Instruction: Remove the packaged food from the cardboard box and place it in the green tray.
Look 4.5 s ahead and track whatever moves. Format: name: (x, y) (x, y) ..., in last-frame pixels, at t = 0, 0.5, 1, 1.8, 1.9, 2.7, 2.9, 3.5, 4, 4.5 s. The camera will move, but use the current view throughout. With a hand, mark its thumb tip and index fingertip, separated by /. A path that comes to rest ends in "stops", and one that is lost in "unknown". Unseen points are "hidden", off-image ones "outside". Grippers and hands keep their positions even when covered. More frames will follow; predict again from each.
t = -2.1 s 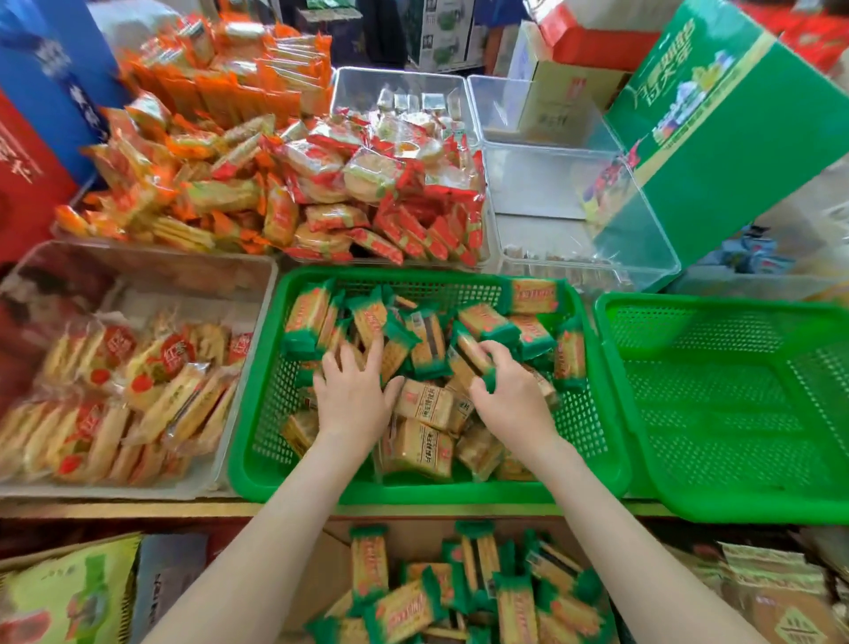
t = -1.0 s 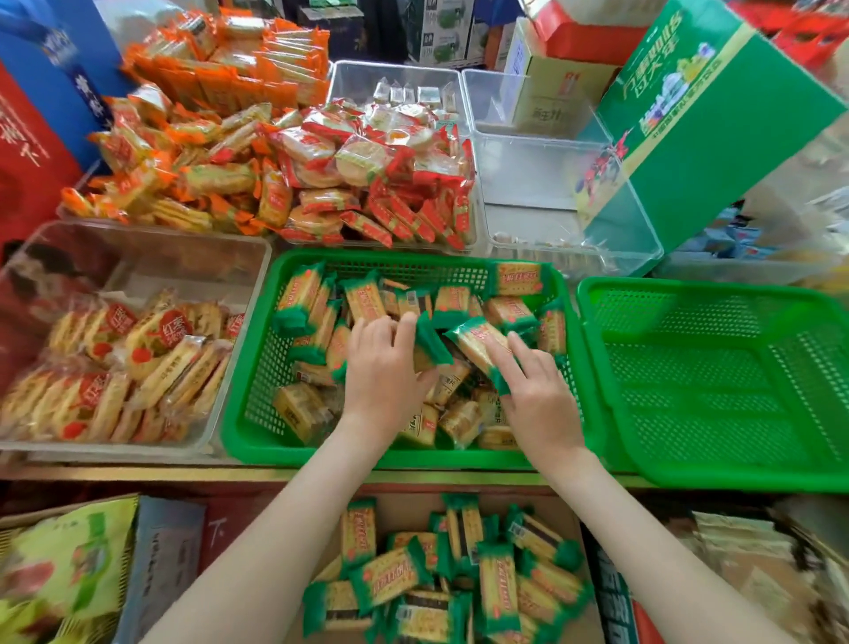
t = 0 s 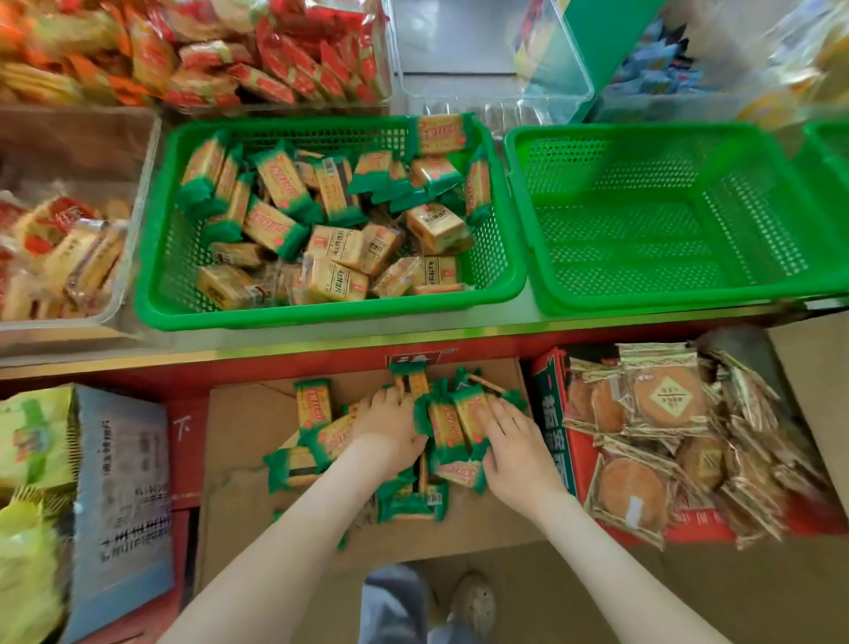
green-edged cracker packet: (371, 170) (371, 170) (371, 170) (385, 161) (371, 153) (347, 352) (345, 427) (310, 413) (321, 401) (331, 389)
green-edged cracker packet: (434, 174) (434, 174) (429, 171) (416, 163) (403, 179) (364, 408) (387, 420) (383, 397) hidden hidden
left hand: (426, 427)/(410, 386) (300, 228)/(280, 182) (324, 197)/(309, 154) (364, 183)/(371, 149) (361, 192)/(364, 144) (331, 414)/(338, 357) (324, 462)/(337, 421) (321, 474)/(315, 413) (359, 337)/(364, 333) (353, 261)/(352, 212)
right hand: (489, 444)/(477, 398) (421, 253)/(416, 213) (386, 204)/(403, 153) (413, 197)/(406, 153) (403, 186)/(398, 151) (376, 400)/(368, 371) (405, 441)/(384, 423) (386, 462)/(381, 428) (384, 342)/(372, 321) (409, 196)/(434, 149)

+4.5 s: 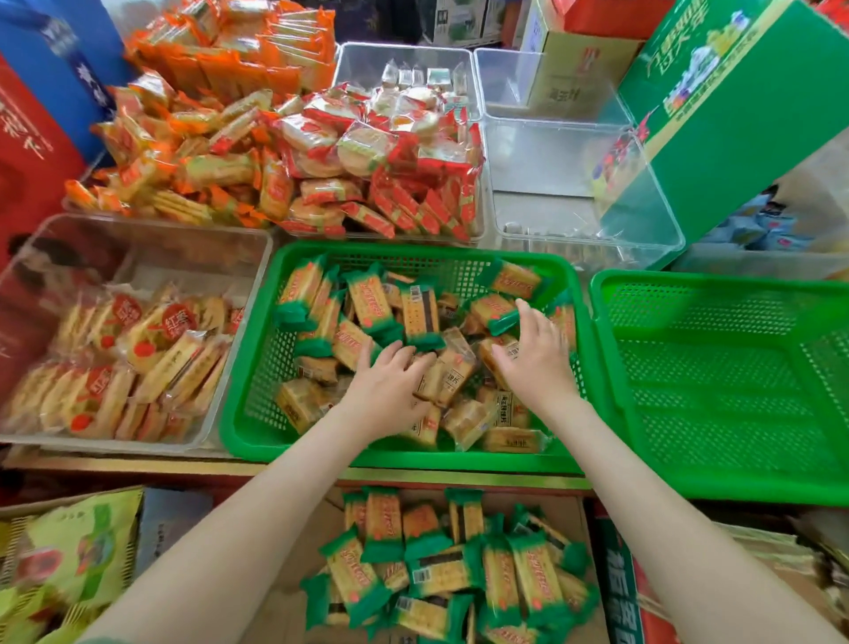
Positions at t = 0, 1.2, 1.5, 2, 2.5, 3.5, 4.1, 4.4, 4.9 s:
green-edged cracker packet: (421, 315) (478, 309) (506, 537) (465, 559) hidden hidden hidden hidden hidden
green-edged cracker packet: (494, 312) (545, 343) (551, 488) (528, 556) (521, 549) (521, 549) (521, 549) hidden hidden
green-edged cracker packet: hidden (408, 294) (408, 294) (408, 294) (408, 294) (408, 288) (438, 301) (404, 427) (369, 527)
green-edged cracker packet: (564, 325) (564, 325) (564, 325) (564, 325) (564, 325) (557, 312) (558, 337) (473, 478) (429, 546)
left hand: (429, 397)/(433, 345) (475, 344)/(471, 282) (492, 563)/(539, 529) (442, 600)/(460, 543) (487, 573)/(491, 539) (429, 321)/(445, 274) (448, 328)/(466, 286) (408, 467)/(433, 442) (359, 585)/(396, 558)
right hand: (492, 341)/(521, 297) (542, 370)/(575, 334) (556, 534)/(575, 477) (527, 595)/(547, 539) (527, 564)/(527, 525) (573, 377)/(564, 318) (560, 389)/(573, 332) (496, 531)/(484, 467) (448, 605)/(435, 532)

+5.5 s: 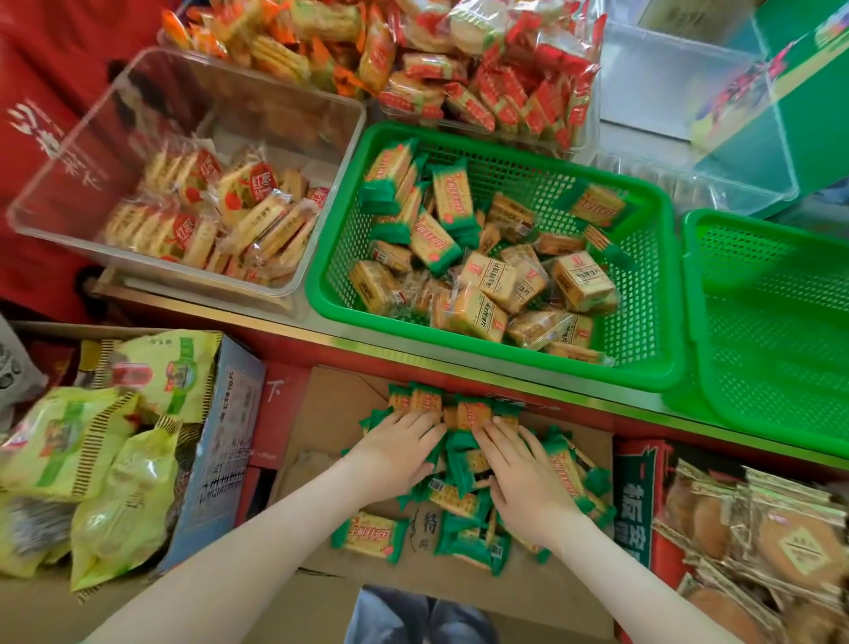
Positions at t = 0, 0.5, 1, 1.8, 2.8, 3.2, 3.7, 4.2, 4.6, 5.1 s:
pair of green-edged cracker packets: (389, 171) (389, 171) (389, 171) (398, 160) (461, 276) (471, 360) (442, 434) (426, 448) (416, 457) (416, 457)
green-edged cracker packet: (604, 244) (604, 244) (604, 244) (603, 233) (516, 409) (508, 428) (528, 446) (531, 453) hidden hidden
green-edged cracker packet: (597, 204) (597, 204) (597, 204) (597, 204) (597, 204) (597, 204) (597, 204) (597, 204) (597, 204) (578, 218)
left hand: (436, 457)/(447, 412) (433, 431)/(447, 407) (423, 285)/(438, 262) (388, 217)/(391, 174) (438, 292)/(427, 275) (446, 397)/(441, 372) (432, 420)/(435, 413) (419, 435)/(407, 387) (450, 354)/(456, 334) (441, 257)/(461, 222)
right hand: (490, 467)/(477, 417) (475, 443)/(465, 395) (519, 358)/(495, 330) (623, 247)/(615, 233) (558, 441)/(538, 412) (523, 512)/(502, 441) (483, 471)/(482, 416) (468, 448)/(470, 401) (513, 396)/(496, 364) (591, 258)/(580, 207)

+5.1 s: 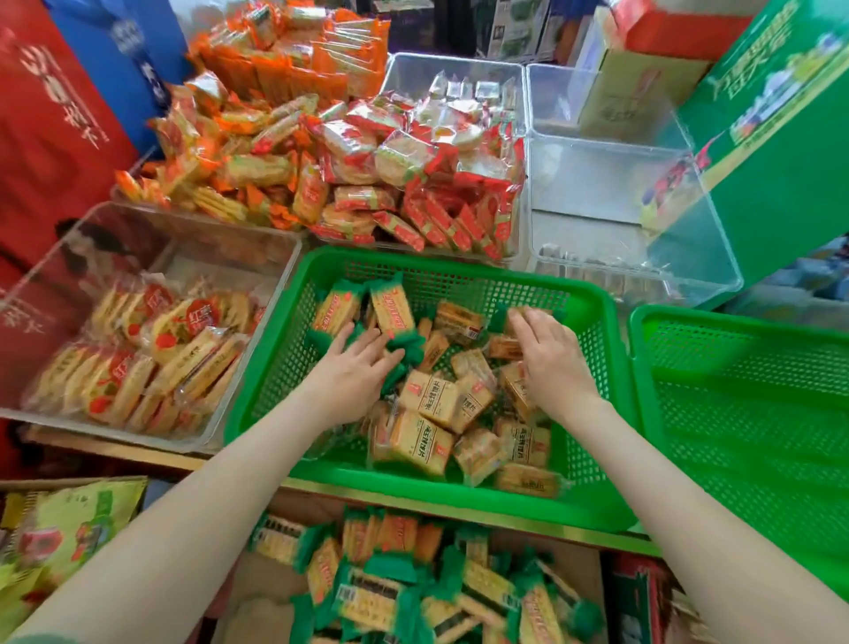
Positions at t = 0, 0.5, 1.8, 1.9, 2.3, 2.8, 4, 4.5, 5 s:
green-edged cracker packet: (382, 364) (389, 342) (320, 566) (320, 568) (309, 584) (288, 592) stops
green-edged cracker packet: (524, 321) (515, 325) (425, 574) (425, 578) (414, 590) (401, 617) hidden hidden hidden
green-edged cracker packet: (334, 313) (334, 313) (334, 313) (334, 313) (334, 313) (334, 313) (441, 497) (451, 566) (473, 581)
green-edged cracker packet: (391, 308) (391, 308) (391, 308) (391, 308) (391, 308) (391, 308) (511, 538) (536, 618) (541, 632)
left hand: (382, 377)/(402, 338) (374, 365)/(375, 319) (339, 599)/(325, 527) (337, 604)/(329, 534) (339, 610)/(331, 537) (317, 397)/(315, 366) (448, 540)/(414, 457) outside/(441, 591) outside/(493, 586)
right hand: (538, 365)/(520, 315) (535, 330)/(517, 310) (430, 582)/(441, 536) (423, 589)/(442, 537) (401, 603)/(424, 535) (393, 400)/(397, 349) (501, 592)/(545, 538) outside/(574, 610) outside/(561, 591)

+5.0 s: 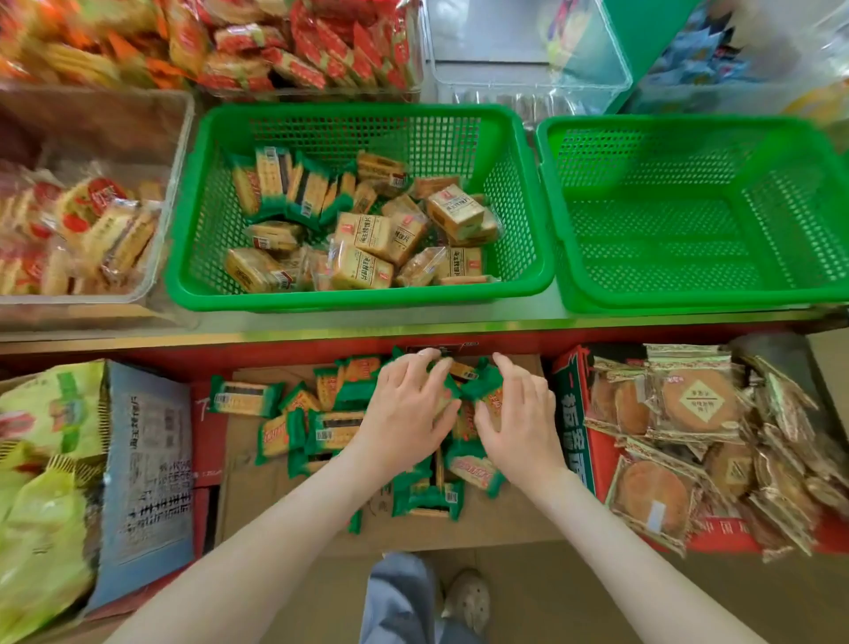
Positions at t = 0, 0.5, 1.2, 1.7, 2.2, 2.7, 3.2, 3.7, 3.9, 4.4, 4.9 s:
green-edged cracker packet: (431, 378) (400, 369) (400, 369) (400, 369) (400, 369) (400, 369) hidden hidden hidden hidden hidden
green-edged cracker packet: (488, 392) (421, 390) (421, 390) (421, 390) (421, 390) (421, 390) hidden hidden hidden hidden hidden
bunch of green-edged cracker packets: (264, 179) (264, 179) (267, 160) (283, 179) (289, 181) (297, 162) (341, 325) (359, 390) (361, 384) (366, 385) hidden
bunch of green-edged cracker packets: (313, 191) (313, 191) (318, 170) (324, 164) (346, 177) (387, 185) (432, 359) (446, 371) stops
left hand: (455, 399)/(444, 366) (253, 205)/(256, 141) (290, 192)/(283, 156) (294, 199)/(283, 169) (305, 209)/(284, 174) (315, 221)/(285, 161) (343, 372)/(331, 315) (356, 426)/(366, 372) (369, 418)/(382, 362) (382, 417)/(379, 356) (426, 401)/(429, 360)
right hand: (479, 400)/(498, 354) (323, 197)/(320, 132) (310, 206)/(295, 152) (315, 194)/(314, 174) (356, 173)/(369, 158) (401, 197)/(403, 178) (465, 371)/(454, 347) (464, 377)/(465, 362) (464, 377)/(470, 355) (453, 382)/(467, 351) (496, 388)/(504, 355)

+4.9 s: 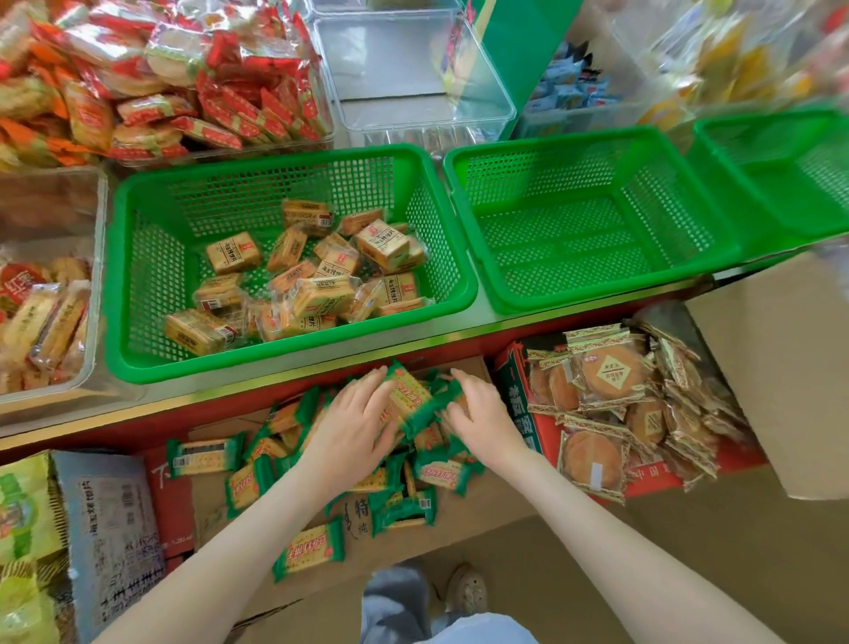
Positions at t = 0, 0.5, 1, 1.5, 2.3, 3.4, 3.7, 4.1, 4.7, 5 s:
clear-wrapped tan biscuit pack: (324, 295) (324, 295) (324, 295) (324, 295) (333, 268) (402, 437) (461, 416) (524, 386) (612, 312) (645, 294)
left hand: (391, 423)/(388, 385) (514, 394)/(514, 367) (417, 369)/(411, 330) (240, 374)/(238, 337) (259, 374)/(242, 345) (408, 505)/(369, 404) (468, 460)/(459, 350) (534, 429)/(526, 334) (544, 326)/(529, 289) (551, 326)/(540, 284)
right hand: (451, 399)/(454, 367) (564, 387)/(557, 350) (557, 342)/(547, 300) (411, 297)/(371, 245) (355, 303)/(336, 250) (403, 440)/(409, 379) (467, 414)/(457, 372) (519, 395)/(504, 367) (620, 318)/(603, 311) (655, 304)/(634, 297)

